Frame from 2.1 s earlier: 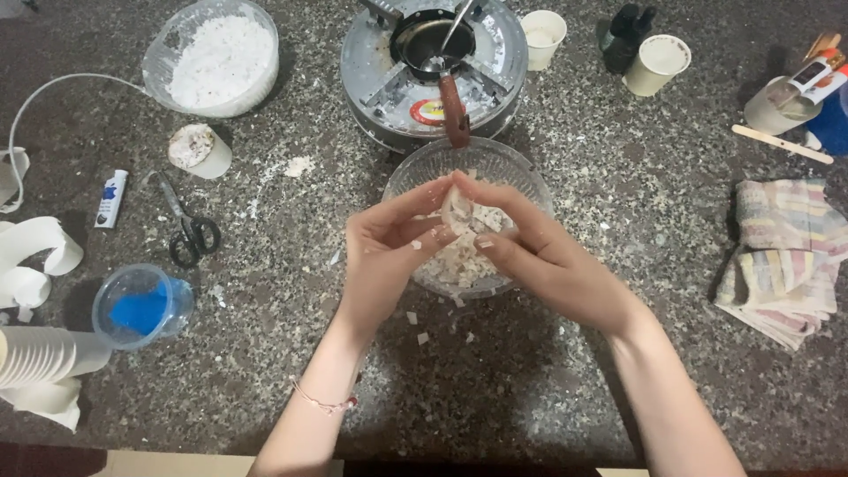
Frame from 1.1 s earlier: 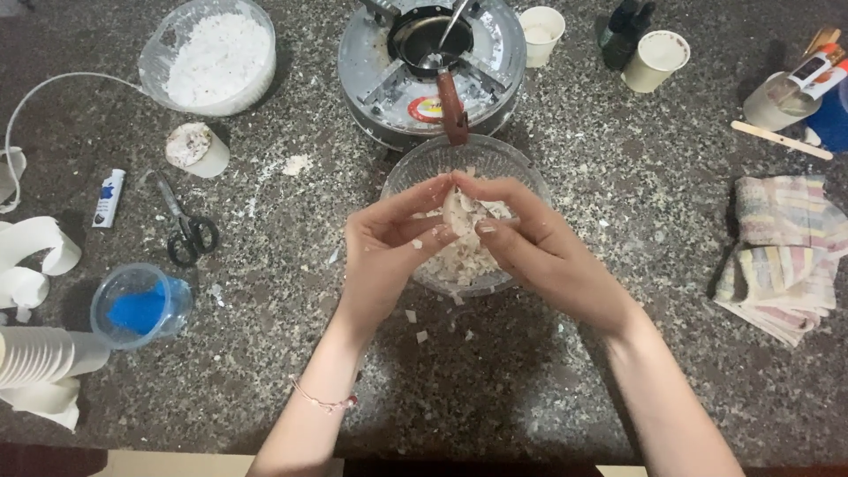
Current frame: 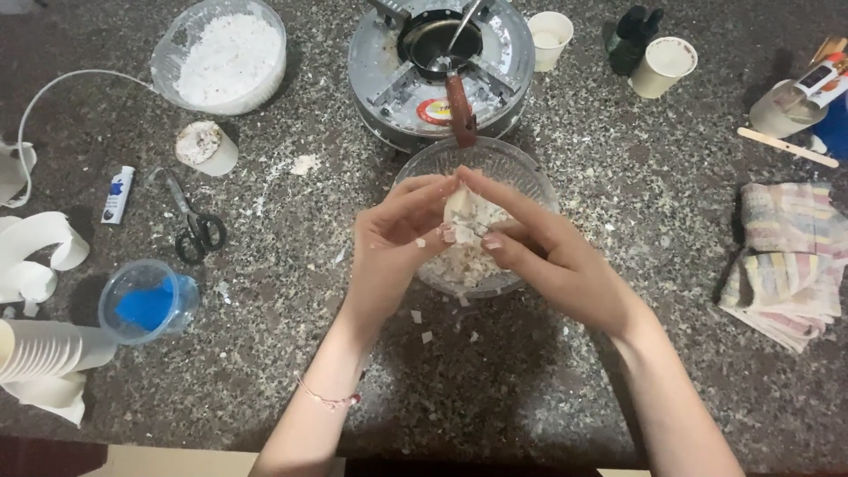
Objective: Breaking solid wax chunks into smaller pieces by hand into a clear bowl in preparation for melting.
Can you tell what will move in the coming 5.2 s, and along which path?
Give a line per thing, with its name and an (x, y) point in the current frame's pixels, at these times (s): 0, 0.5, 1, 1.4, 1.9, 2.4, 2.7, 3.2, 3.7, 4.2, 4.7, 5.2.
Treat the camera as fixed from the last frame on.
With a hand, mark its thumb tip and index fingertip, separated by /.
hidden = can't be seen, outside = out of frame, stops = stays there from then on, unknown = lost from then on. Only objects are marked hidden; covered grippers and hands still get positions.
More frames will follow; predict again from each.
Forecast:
right hand: (492, 243)/(461, 174) (493, 240)/(460, 180) (496, 236)/(467, 195) (494, 233)/(474, 201) (487, 251)/(461, 192) (488, 251)/(461, 193) (494, 231)/(470, 192) (496, 234)/(470, 193) (495, 247)/(466, 190) (492, 234)/(464, 197) (494, 244)/(464, 181) (496, 236)/(466, 198)

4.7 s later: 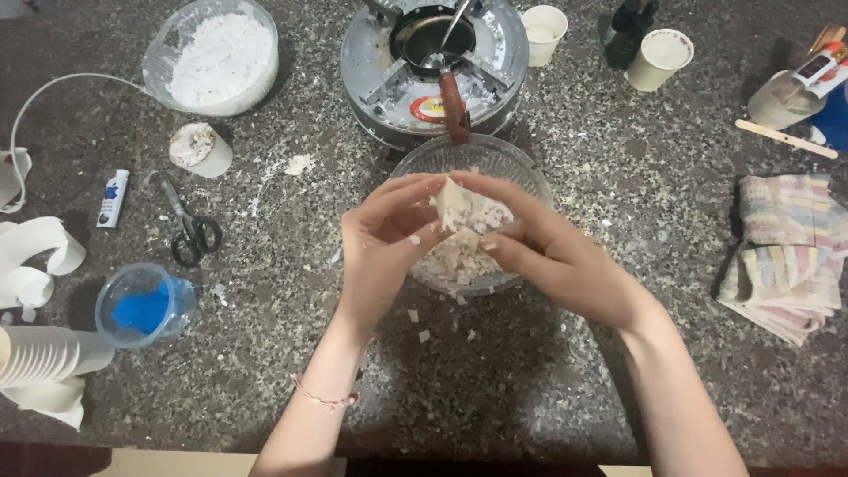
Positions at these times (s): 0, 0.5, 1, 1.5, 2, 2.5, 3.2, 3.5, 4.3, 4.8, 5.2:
small metal blade: (474, 235) (480, 213) (478, 212) (484, 213) (489, 210) (473, 230) (471, 221) (473, 224) (475, 229) (474, 220) (467, 215)
left hand: (450, 224)/(443, 183) (455, 230)/(446, 188) (452, 226)/(446, 188) (458, 227)/(454, 189) (455, 226)/(451, 183) (453, 224)/(445, 170) (454, 231)/(452, 189) (453, 232)/(454, 200) (445, 217)/(441, 185) (450, 220)/(443, 190) (449, 223)/(445, 195)
right hand: (486, 243)/(456, 179) (489, 234)/(459, 197) (489, 230)/(459, 202) (491, 232)/(465, 205) (495, 226)/(468, 184) (489, 236)/(464, 174) (495, 233)/(466, 173) (489, 230)/(462, 178) (480, 237)/(471, 161) (481, 230)/(463, 167) (479, 230)/(465, 170)

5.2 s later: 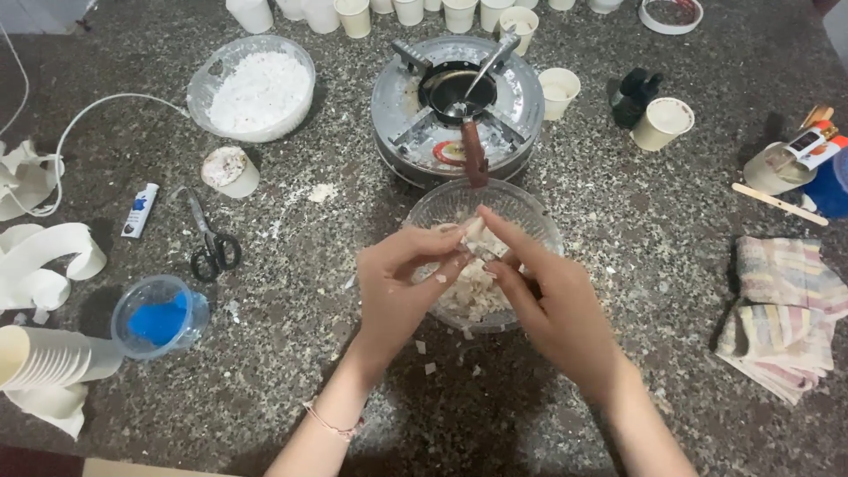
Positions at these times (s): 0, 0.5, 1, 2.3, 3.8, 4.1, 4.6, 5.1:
small metal blade: (482, 253) (482, 249) (504, 242) (507, 239) (489, 263) (493, 250) (490, 264) (481, 262)
left hand: (465, 260)/(464, 234) (465, 260)/(464, 240) (468, 262)/(463, 240) (478, 256)/(470, 241) (473, 251)/(470, 252) (475, 255)/(472, 258) (475, 249)/(471, 252) (460, 259)/(459, 254)
right hand: (493, 269)/(483, 211) (492, 266)/(483, 213) (503, 257)/(484, 217) (506, 257)/(487, 223) (496, 274)/(483, 219) (500, 266)/(484, 226) (498, 271)/(484, 226) (492, 276)/(475, 222)

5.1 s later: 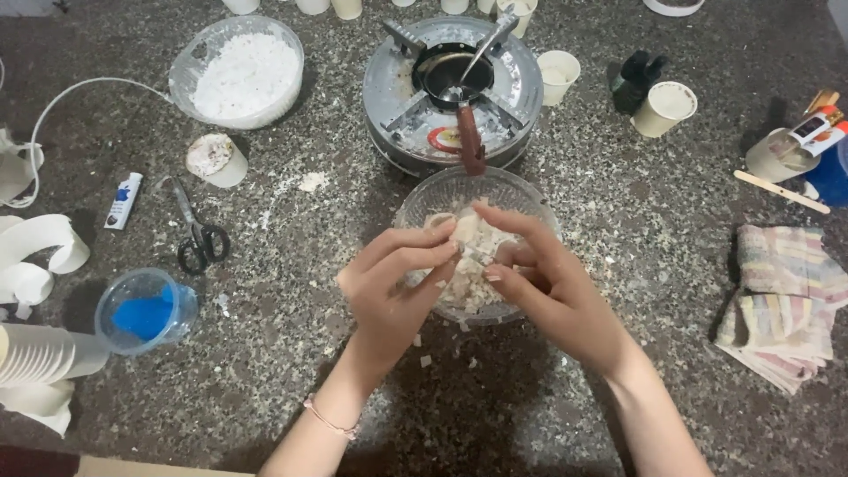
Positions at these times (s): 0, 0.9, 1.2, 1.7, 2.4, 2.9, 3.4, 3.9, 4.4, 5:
small metal blade: (478, 257) (502, 240) (519, 229) (511, 243) (469, 257) (484, 256) (494, 253) (485, 261) (488, 254) (501, 244)
right hand: (490, 271)/(473, 214) (504, 256)/(482, 227) (523, 233)/(507, 203) (505, 257)/(490, 202) (483, 276)/(469, 201) (488, 268)/(469, 211) (494, 263)/(471, 208) (491, 271)/(468, 212) (493, 266)/(471, 216) (500, 258)/(479, 224)

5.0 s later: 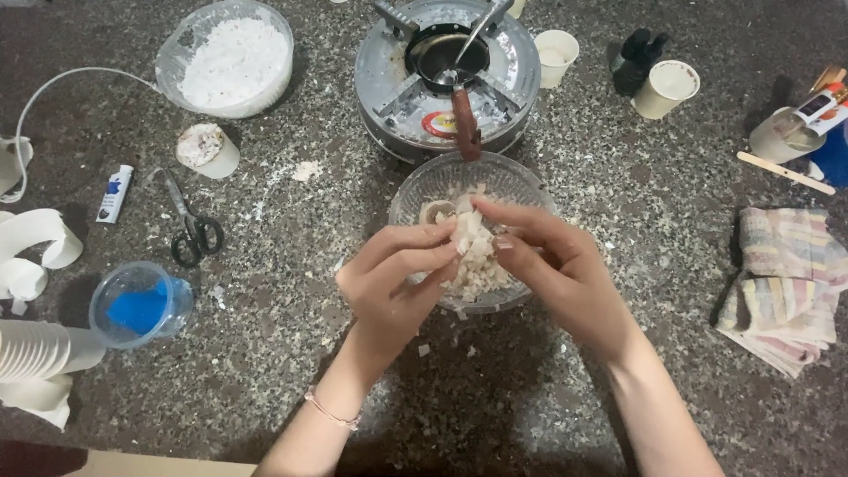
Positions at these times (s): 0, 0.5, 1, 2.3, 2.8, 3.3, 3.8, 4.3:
white wax chunk: (464, 231) (456, 220) (459, 224) (465, 214) (464, 213) (464, 215) (467, 214) (456, 208)
small metal blade: (498, 232) (513, 216) (486, 242) (477, 232) (476, 244) (479, 234) (505, 215) (487, 211)
left hand: (461, 252)/(454, 250) (449, 238)/(446, 241) (456, 243)/(449, 241) (460, 239)/(455, 218) (459, 238)/(453, 222) (461, 244)/(452, 224) (459, 235)/(457, 220) (444, 226)/(457, 213)
right hand: (497, 247)/(476, 212) (518, 226)/(502, 171) (490, 253)/(466, 198) (490, 251)/(471, 190) (484, 260)/(463, 194) (487, 254)/(467, 203) (505, 233)/(486, 188) (498, 235)/(490, 167)

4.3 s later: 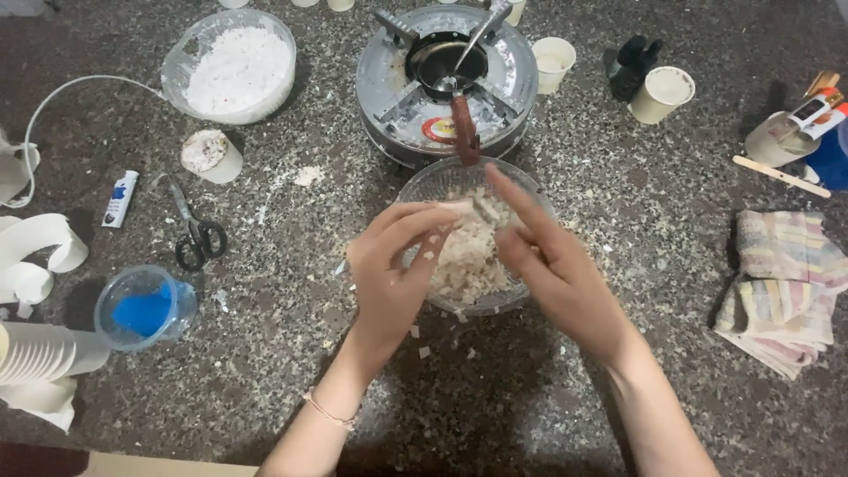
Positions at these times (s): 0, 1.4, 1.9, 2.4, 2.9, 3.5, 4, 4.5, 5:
white wax chunk: (456, 209) (460, 219) (461, 221) (458, 224) stops
small metal blade: (486, 212) (484, 230) (481, 232) (478, 234) (474, 236) (482, 233) (478, 230) (475, 230) (471, 235)
left hand: (444, 228)/(456, 214) (461, 240)/(456, 215) (464, 244)/(457, 217) (463, 240)/(456, 216) (461, 240)/(456, 218) (463, 243)/(458, 220) stops
right hand: (496, 236)/(488, 170) (490, 247)/(469, 220) (490, 253)/(478, 237) (489, 260)/(472, 232) (488, 261)/(470, 233) (490, 252)/(475, 241) (484, 256)/(479, 249) (486, 257)/(480, 251) (488, 260)/(477, 242)

